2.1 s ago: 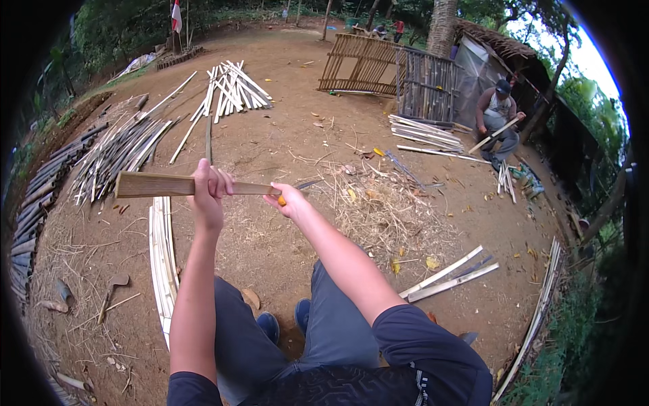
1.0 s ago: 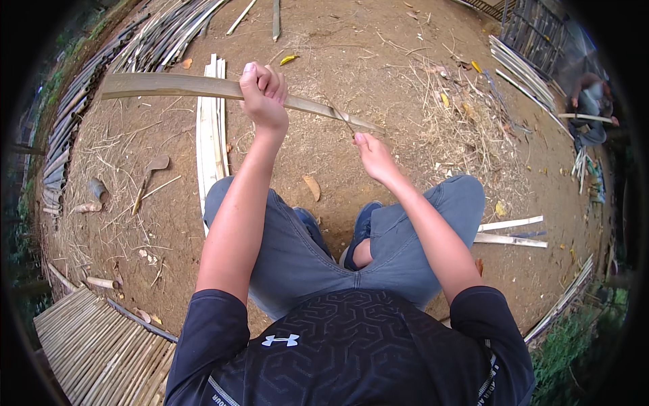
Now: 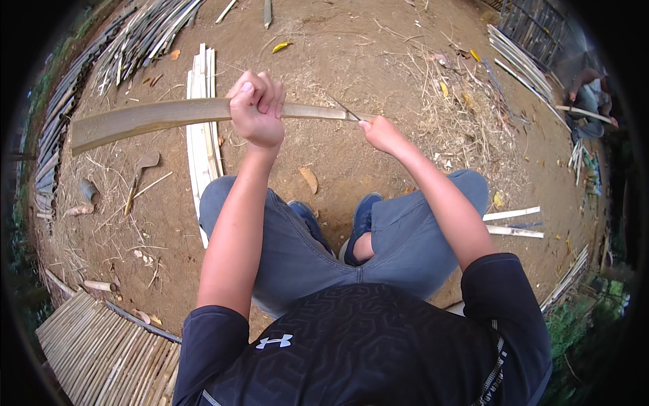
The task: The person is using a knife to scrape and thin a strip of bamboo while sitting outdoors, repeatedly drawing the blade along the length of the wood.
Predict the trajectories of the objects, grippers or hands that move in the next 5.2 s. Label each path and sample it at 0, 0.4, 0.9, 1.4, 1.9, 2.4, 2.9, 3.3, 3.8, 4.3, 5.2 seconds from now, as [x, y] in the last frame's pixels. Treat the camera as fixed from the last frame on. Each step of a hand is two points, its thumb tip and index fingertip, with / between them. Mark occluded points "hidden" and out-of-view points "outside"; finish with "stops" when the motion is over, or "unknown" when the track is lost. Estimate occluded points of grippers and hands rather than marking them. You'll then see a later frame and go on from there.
long flat bamboo strip: [221, 109] [267, 105] [260, 108] [247, 92] [266, 100] [243, 104] [256, 100] [240, 103] [240, 105] [242, 102] [262, 105]
knife with yellow handle: [350, 113] [348, 118] [346, 118] [339, 125] [328, 127] [319, 126] [335, 131] [330, 136] [334, 137] [336, 139] [341, 137]
left hand: [245, 84]/[252, 102] [219, 85]/[228, 101] [204, 90]/[212, 102] [178, 53]/[201, 70] [198, 67]/[226, 93] [196, 67]/[206, 98] [208, 63]/[214, 94] [193, 67]/[200, 98] [189, 71]/[199, 98] [197, 68]/[203, 97] [235, 58]/[233, 88]
right hand: [354, 125]/[361, 135] [353, 125]/[359, 137] [347, 125]/[352, 132] [343, 132]/[345, 141] [338, 135]/[342, 143] [326, 136]/[329, 143] [334, 139]/[337, 148] [327, 143]/[330, 152] [332, 147]/[333, 154] [335, 144]/[338, 154] [352, 154]/[354, 145]

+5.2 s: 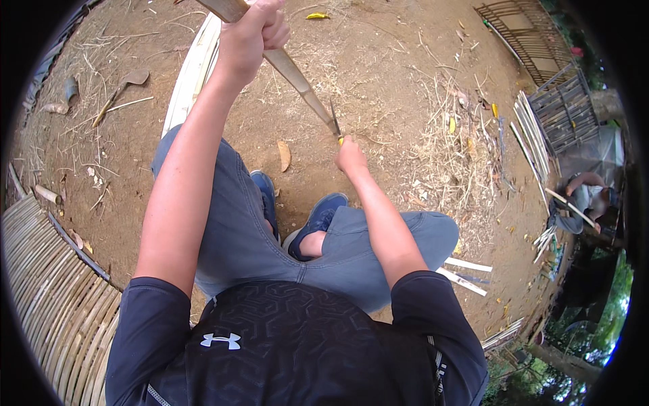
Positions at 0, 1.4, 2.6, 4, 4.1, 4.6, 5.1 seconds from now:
long flat bamboo strip: [278, 59] [285, 62] [269, 52] stops
knife with yellow handle: [337, 126] [340, 132] [341, 139] [329, 122] [340, 139] [341, 141] [339, 145]
left hand: outside/[256, 27] [278, 3]/[254, 35] outside/[233, 31] outside/[225, 29] stops
right hand: [340, 147]/[346, 139] [344, 152]/[348, 146] [341, 152]/[343, 147] [335, 142]/[334, 141] [340, 147]/[341, 145] [341, 151]/[343, 150] [340, 162]/[341, 159]

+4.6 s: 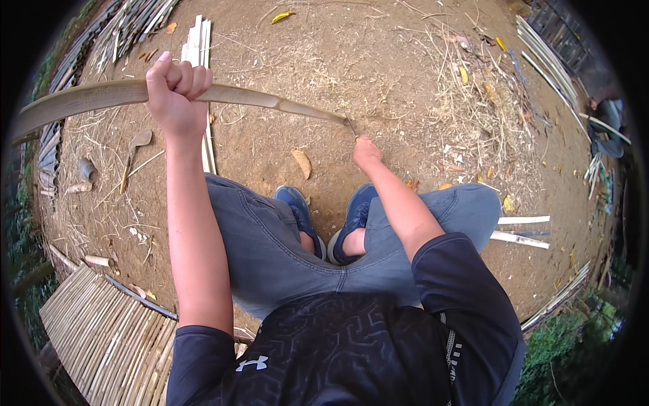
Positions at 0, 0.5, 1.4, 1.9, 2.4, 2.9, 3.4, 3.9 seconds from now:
long flat bamboo strip: [216, 92] [216, 97] [213, 98] [215, 97] [213, 98] [215, 100] [224, 105] [229, 105]
knife with yellow handle: [354, 130] [354, 134] [320, 112] [292, 105] [293, 103] [294, 102] [302, 104] [303, 103]
left hand: [164, 58]/[167, 94] [165, 60]/[167, 98] [162, 60]/[169, 97] [168, 57]/[172, 94] [171, 58]/[173, 96] [177, 58]/[178, 96] [188, 58]/[187, 97] [194, 55]/[192, 95]
right hand: [357, 140]/[359, 138] [360, 151]/[361, 148] [335, 139]/[335, 130] [321, 139]/[319, 131] [324, 139]/[319, 127] [328, 136]/[325, 122] [334, 135]/[328, 122] [337, 140]/[333, 129]

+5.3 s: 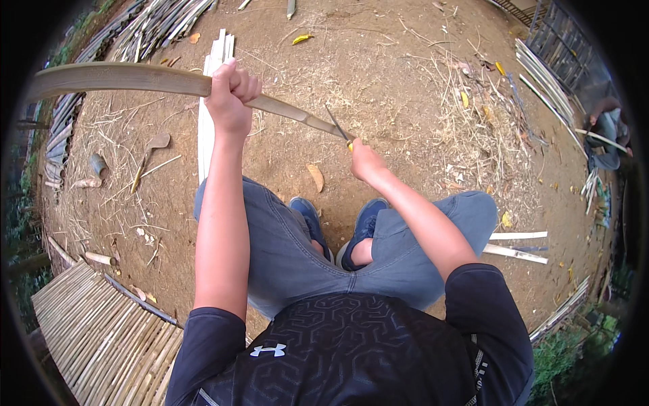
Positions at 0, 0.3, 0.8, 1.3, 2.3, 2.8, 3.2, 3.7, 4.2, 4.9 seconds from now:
knife with yellow handle: [340, 129] [350, 136] [331, 127] [340, 135] [358, 143] [346, 137] [356, 146] [360, 148] stops
left hand: [230, 60]/[225, 94] [229, 59]/[225, 94] [222, 60]/[217, 93] [208, 60]/[211, 91] [217, 59]/[214, 92] stops
right hand: [357, 154]/[356, 147] [359, 155]/[358, 149] [357, 156]/[354, 150] [352, 163]/[351, 155] [362, 156]/[362, 152] [360, 164]/[361, 156] [358, 164]/[359, 158] [360, 161]/[359, 158] [365, 161]/[365, 159] [364, 165]/[366, 163]

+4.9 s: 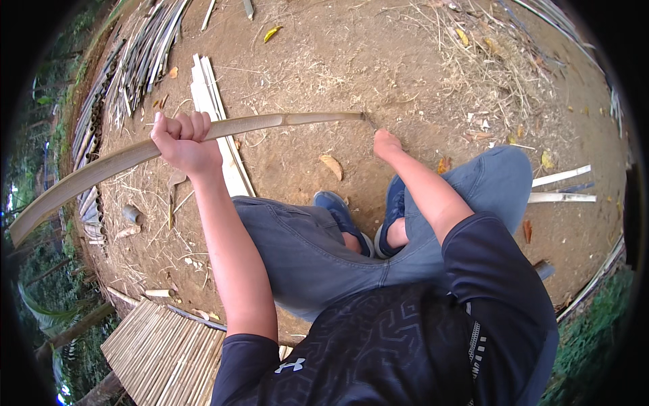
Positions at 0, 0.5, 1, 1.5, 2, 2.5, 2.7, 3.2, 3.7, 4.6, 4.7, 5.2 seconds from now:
long flat bamboo strip: [216, 129] [217, 129] [216, 127] [219, 142] stops
knife with yellow handle: [372, 125] [372, 123] [362, 112] [371, 101] [316, 128] [333, 129] [320, 130] [315, 136] [305, 131] [339, 133] [317, 135] [339, 133]
left hand: [160, 116]/[175, 143] [160, 115]/[174, 144] [136, 140]/[182, 130] [149, 135]/[174, 139] [157, 139]/[175, 144] [157, 135]/[175, 142] stops
right hand: [379, 139]/[381, 135] [375, 143]/[376, 138] [378, 133]/[378, 128] [386, 123]/[388, 113] [337, 149]/[345, 144] [341, 154]/[346, 148] [345, 156]/[345, 148] [341, 157]/[336, 147] [344, 153]/[342, 144] [354, 146]/[355, 140] [342, 153]/[342, 148] [355, 148]/[353, 142]

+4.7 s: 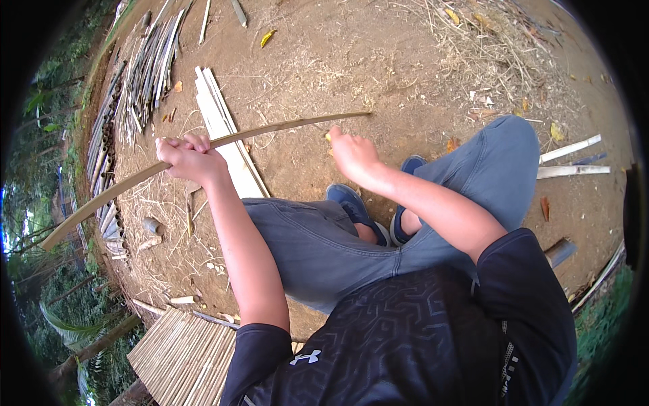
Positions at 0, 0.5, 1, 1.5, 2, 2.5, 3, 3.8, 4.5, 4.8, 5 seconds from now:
long flat bamboo strip: [217, 142] [219, 144] [228, 141] [237, 137] [237, 132] [233, 137] [227, 139] [221, 139] stops
knife with yellow handle: [319, 129] [341, 124] [343, 113] [343, 113] [343, 112] [342, 115] [339, 112] [348, 113] [360, 117] [362, 118] [373, 120]
left hand: [161, 142]/[175, 147] [164, 141]/[178, 147] [163, 131]/[178, 130] [168, 128]/[175, 122] [170, 130]/[173, 121] [164, 132]/[181, 135] [157, 133]/[176, 132] [160, 134]/[175, 140] stops
right hand: [346, 143]/[345, 138] [358, 137]/[356, 131] [363, 131]/[366, 123] [362, 133]/[366, 123] [365, 135]/[368, 124] [366, 138]/[370, 128] [367, 130]/[367, 123] [368, 133]/[368, 124] [381, 128]/[380, 126] [383, 132]/[383, 128] [386, 133]/[385, 130]

